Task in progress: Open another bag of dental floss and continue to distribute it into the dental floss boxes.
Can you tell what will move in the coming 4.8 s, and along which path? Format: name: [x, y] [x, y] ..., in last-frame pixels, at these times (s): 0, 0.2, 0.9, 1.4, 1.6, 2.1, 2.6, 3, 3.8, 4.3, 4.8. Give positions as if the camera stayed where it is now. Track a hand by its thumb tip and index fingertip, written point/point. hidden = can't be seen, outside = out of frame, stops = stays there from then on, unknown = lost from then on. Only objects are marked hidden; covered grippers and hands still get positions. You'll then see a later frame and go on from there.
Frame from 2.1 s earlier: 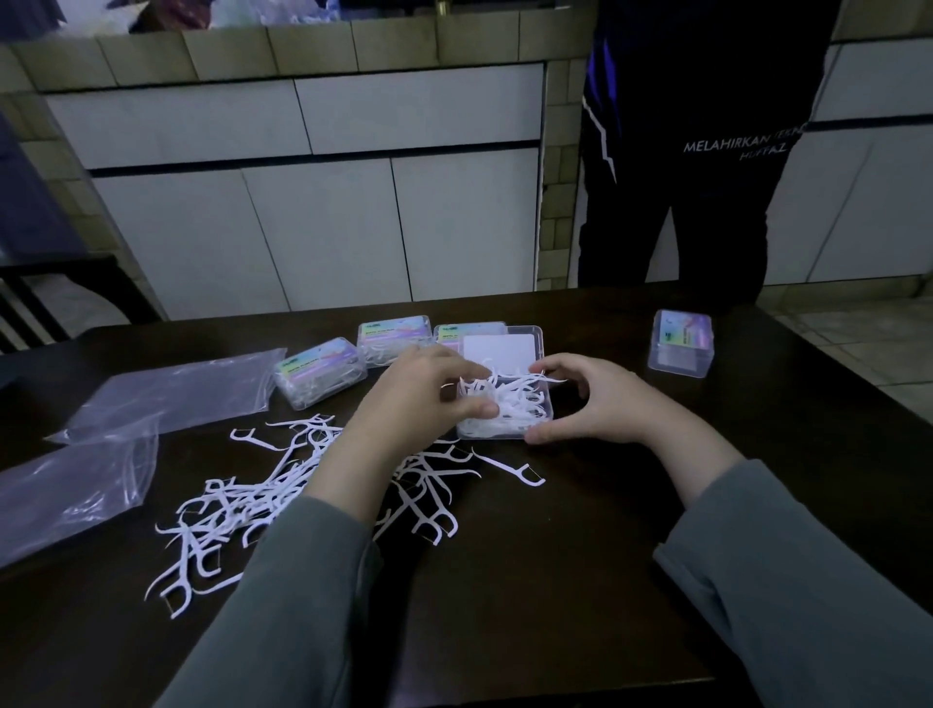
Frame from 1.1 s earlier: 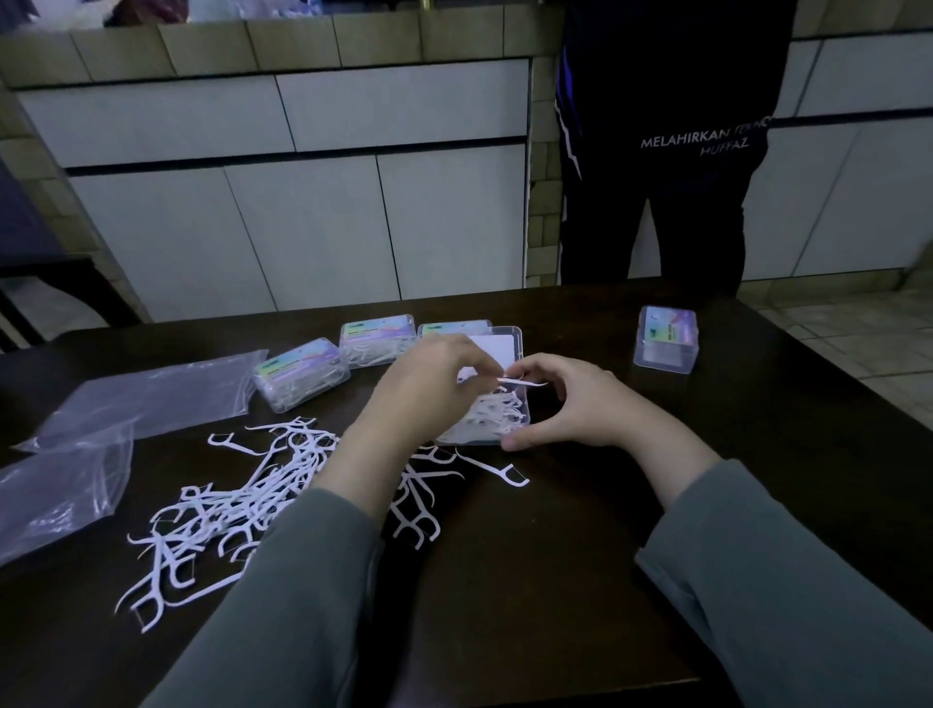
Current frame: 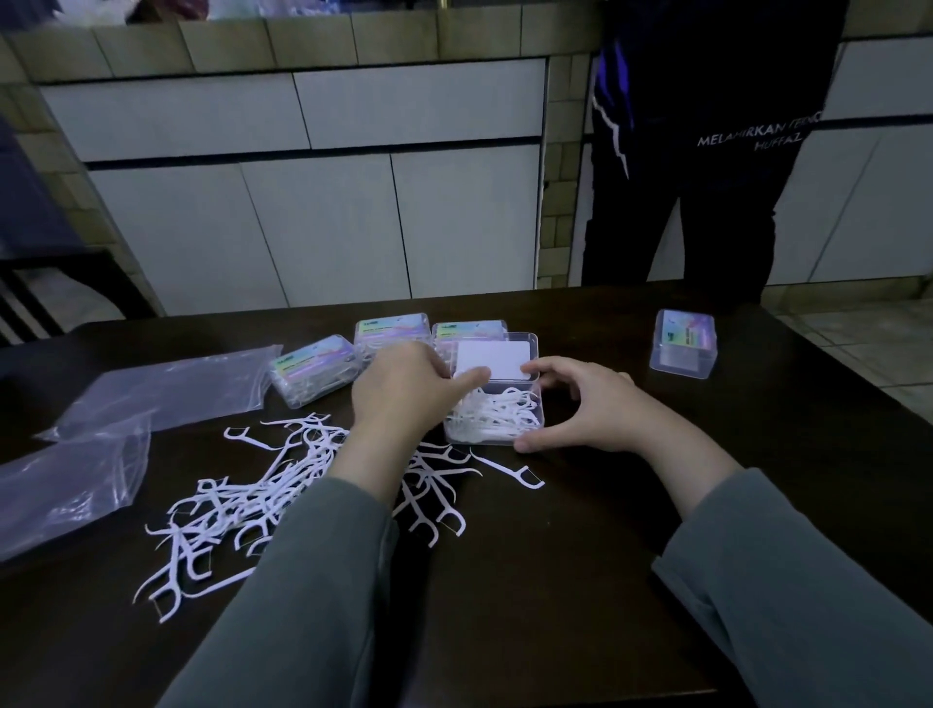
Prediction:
left hand: [484, 362]/[448, 376] [476, 371]/[450, 375] [529, 403]/[519, 382] [462, 393]/[454, 384] [459, 405]/[449, 404] [465, 378]/[463, 384] [517, 399]/[517, 390] [524, 414]/[509, 403] [505, 386]/[516, 363] [534, 400]/[538, 385] [476, 373]/[483, 366]
right hand: [509, 433]/[520, 358] [509, 434]/[522, 358] [510, 434]/[521, 357] [510, 435]/[523, 358] [510, 433]/[522, 357] [509, 434]/[523, 357] [511, 438]/[520, 361] [511, 439]/[520, 361] [511, 430]/[522, 354] [513, 428]/[526, 356] [495, 418]/[515, 346]

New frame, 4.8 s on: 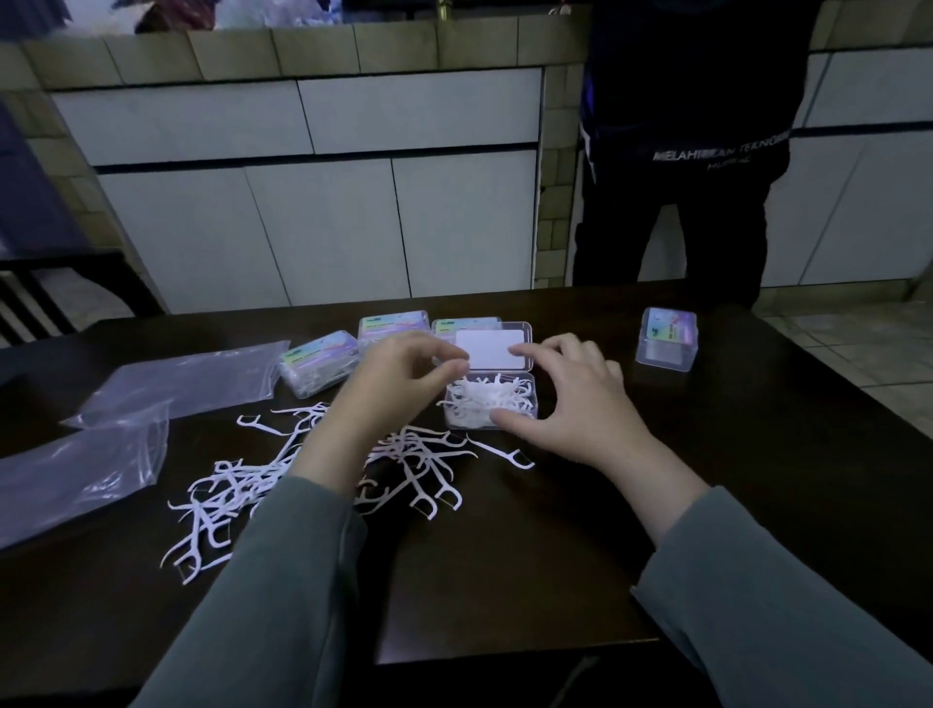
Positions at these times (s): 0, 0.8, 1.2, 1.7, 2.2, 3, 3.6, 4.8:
pile of white floss picks: [270, 482] [361, 452] [352, 460] [343, 468] [252, 475] stops
small bunch of white floss picks: hidden hidden hidden [352, 443] [336, 415] [468, 316] [490, 392] hidden
small bunch of white floss picks: hidden hidden hidden [392, 442] [403, 403] [482, 395] hidden hidden
left hand: [471, 362]/[478, 356] [385, 458]/[383, 402] [356, 434]/[362, 413] [361, 445]/[371, 427] [358, 420]/[357, 410] [466, 332]/[459, 328] [499, 378]/[503, 371] [459, 367]/[452, 364]
right hand: [489, 404]/[508, 339] [412, 398]/[393, 377] [395, 409]/[392, 428] [383, 442]/[400, 429] [408, 390]/[406, 388] [487, 367]/[503, 341] [505, 421]/[510, 360] [507, 418]/[512, 359]

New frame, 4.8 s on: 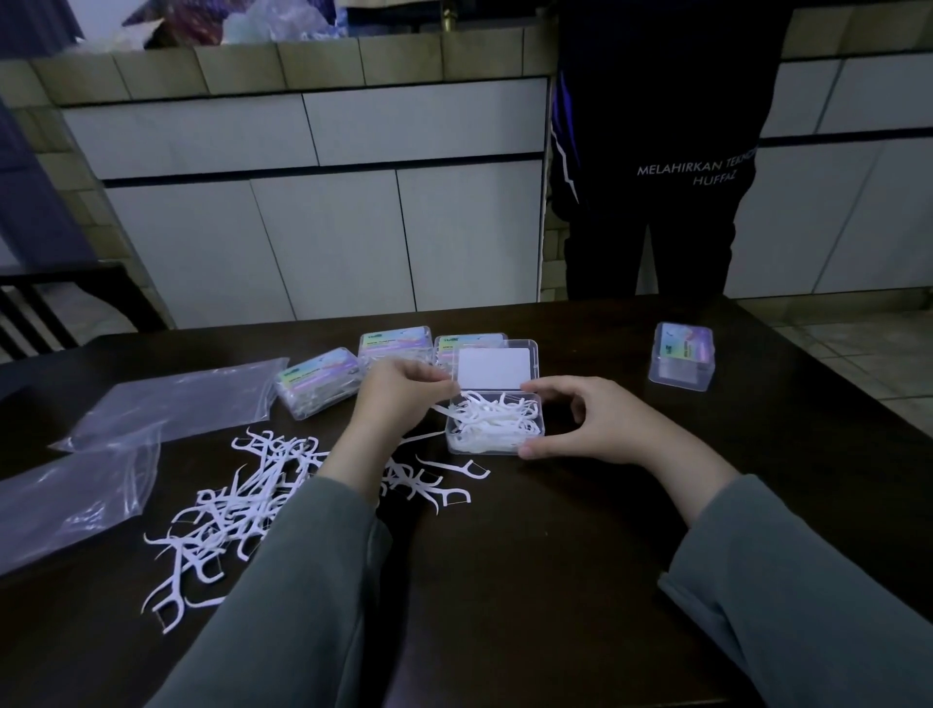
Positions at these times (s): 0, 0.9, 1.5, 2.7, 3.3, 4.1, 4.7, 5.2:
left hand: [462, 387]/[455, 384] [452, 386]/[442, 393] [520, 407]/[529, 386] [468, 384]/[469, 376] [453, 350]/[451, 337] [481, 429]/[485, 412] [487, 439]/[490, 409] [476, 433]/[484, 402]
right hand: [513, 444]/[518, 379] [513, 446]/[518, 379] [515, 447]/[516, 382] [518, 448]/[518, 379] [517, 449]/[527, 366] [520, 435]/[529, 373] [526, 430]/[520, 378] [519, 431]/[505, 394]

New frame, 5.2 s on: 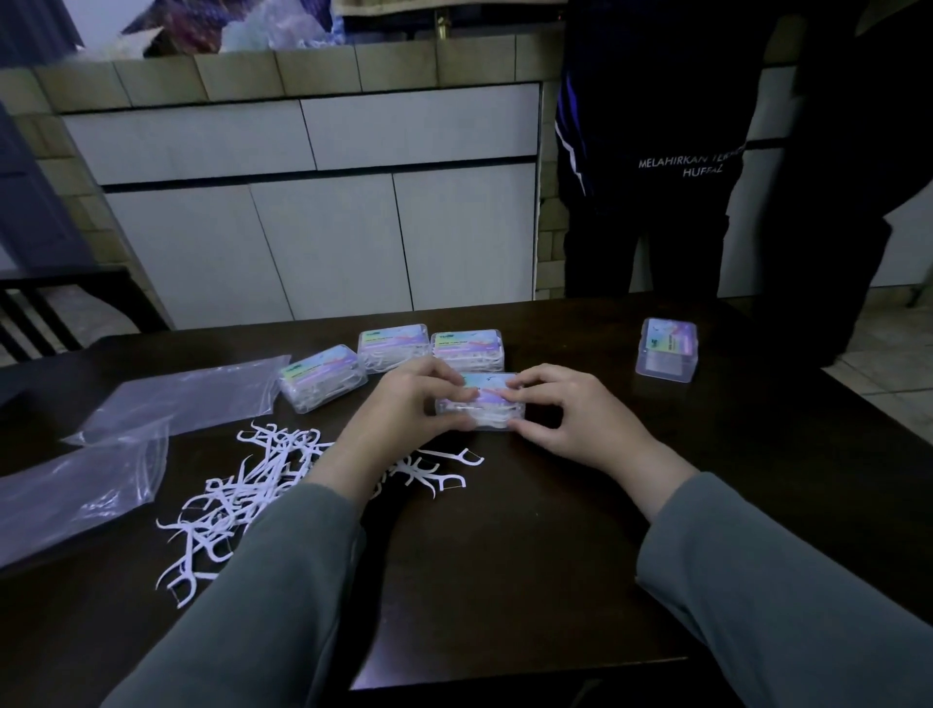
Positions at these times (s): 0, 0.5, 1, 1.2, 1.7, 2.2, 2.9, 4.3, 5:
clear plastic floss box: [481, 401] [480, 388] [466, 371] [458, 364] stops
clear plastic floss box: [666, 350] [666, 350] [666, 350] [666, 350] [666, 350] [646, 353] [624, 409] [522, 411] [521, 411]
left hand: [471, 422]/[478, 393] [476, 393]/[457, 358] [452, 401]/[422, 412] [452, 401]/[422, 409] [581, 389]/[566, 361] [611, 415]/[592, 382] [576, 409]/[589, 383] [488, 377]/[486, 354] [484, 374]/[475, 339]
right hand: [511, 421]/[498, 386] [507, 405]/[499, 373] [490, 383]/[484, 355] [481, 375]/[475, 347] [600, 340]/[598, 321] [641, 341]/[641, 326] [626, 434]/[626, 372] [531, 446]/[551, 373] [498, 474]/[509, 396]

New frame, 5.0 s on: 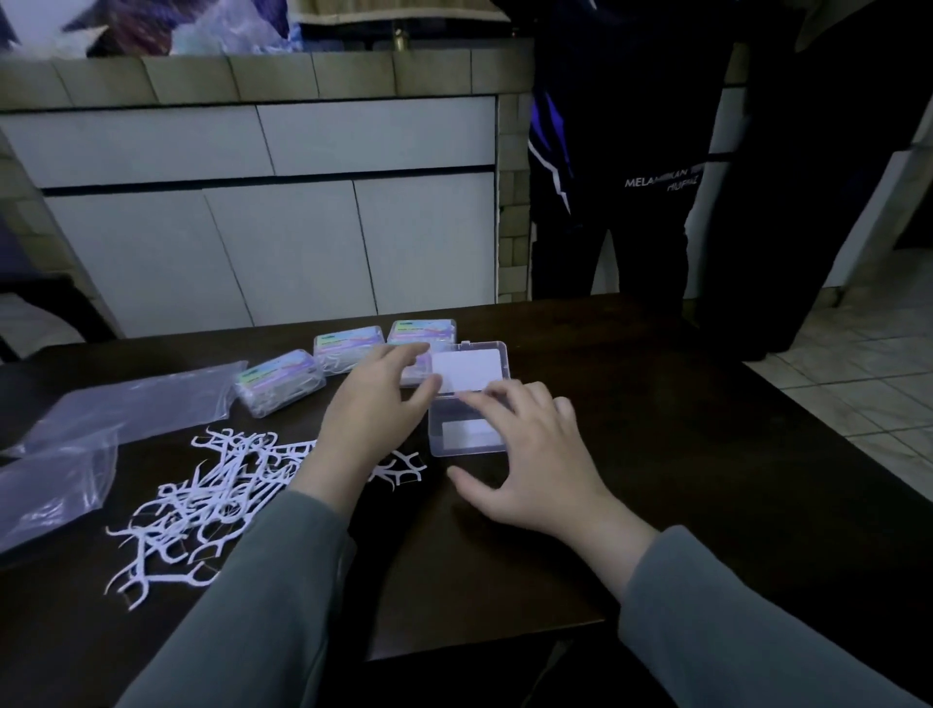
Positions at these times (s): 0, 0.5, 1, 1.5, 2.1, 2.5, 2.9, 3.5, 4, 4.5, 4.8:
pile of white floss picks: [219, 496] [243, 488] [250, 489] [287, 484] [273, 485] [255, 479] [219, 481] stops
small bunch of white floss picks: hidden hidden hidden hidden hidden [257, 458] [247, 430] [290, 352] [424, 330] [438, 349] [435, 351]
few white floss picks: hidden hidden hidden hidden hidden hidden [343, 418] [429, 357] [495, 402] [467, 422] [475, 427]
left hand: [436, 373]/[428, 341] [183, 612]/[220, 453] [218, 535]/[206, 467] [265, 528]/[275, 442] [272, 478]/[274, 446] [267, 469]/[257, 457] [247, 445]/[249, 435] [293, 367]/[302, 378] [417, 343]/[424, 346] [426, 364]/[432, 378] [425, 365]/[431, 377]
right hand: [448, 466]/[459, 393] [236, 546]/[254, 445] [220, 457]/[232, 430] [286, 533]/[303, 426] [312, 483]/[323, 437] [333, 433]/[338, 424] [345, 400]/[348, 402] [423, 338]/[425, 340] [475, 376]/[474, 375] [484, 402]/[475, 394] [471, 445]/[496, 373]

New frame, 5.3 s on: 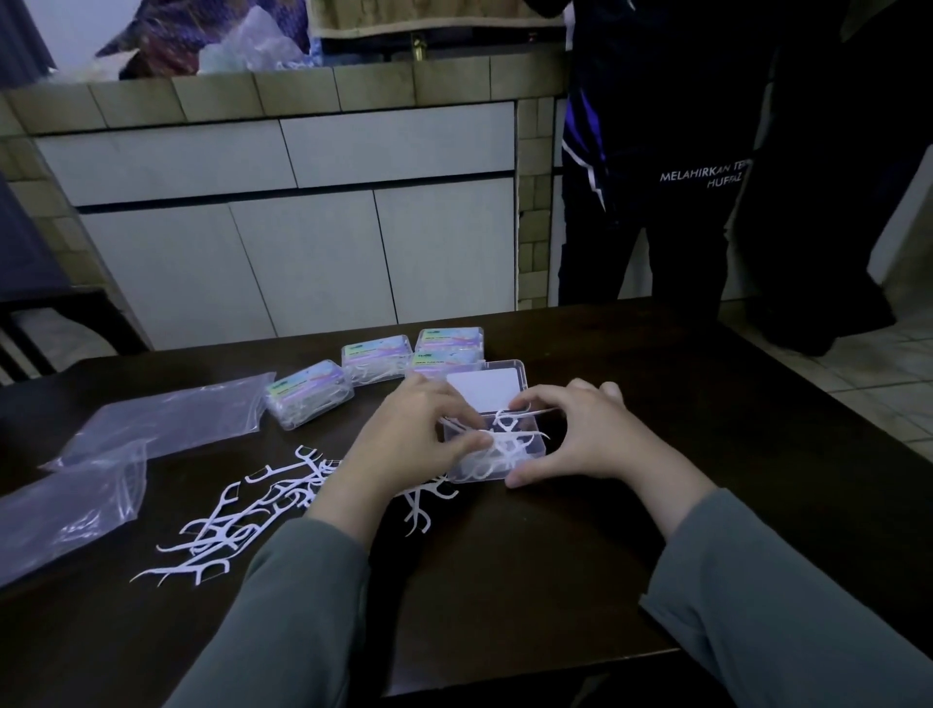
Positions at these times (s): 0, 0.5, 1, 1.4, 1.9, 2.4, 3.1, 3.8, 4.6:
pile of white floss picks: [262, 508] [262, 508] [262, 508] [262, 508] [262, 508] [262, 508] [262, 508] [262, 508] [294, 500]
left hand: [495, 434]/[491, 423] [508, 417]/[507, 395] [486, 408]/[497, 399] [456, 374]/[458, 373] [466, 445]/[457, 423] [484, 417]/[490, 392] [471, 449]/[467, 442] [449, 425]/[443, 415] [333, 496]/[337, 460]
right hand: [503, 477]/[509, 400] [499, 476]/[501, 401] [497, 475]/[500, 399] [493, 471]/[499, 400] [493, 472]/[498, 400] [495, 472]/[499, 401] [492, 471]/[499, 398] [462, 467]/[479, 394] [383, 465]/[376, 461]

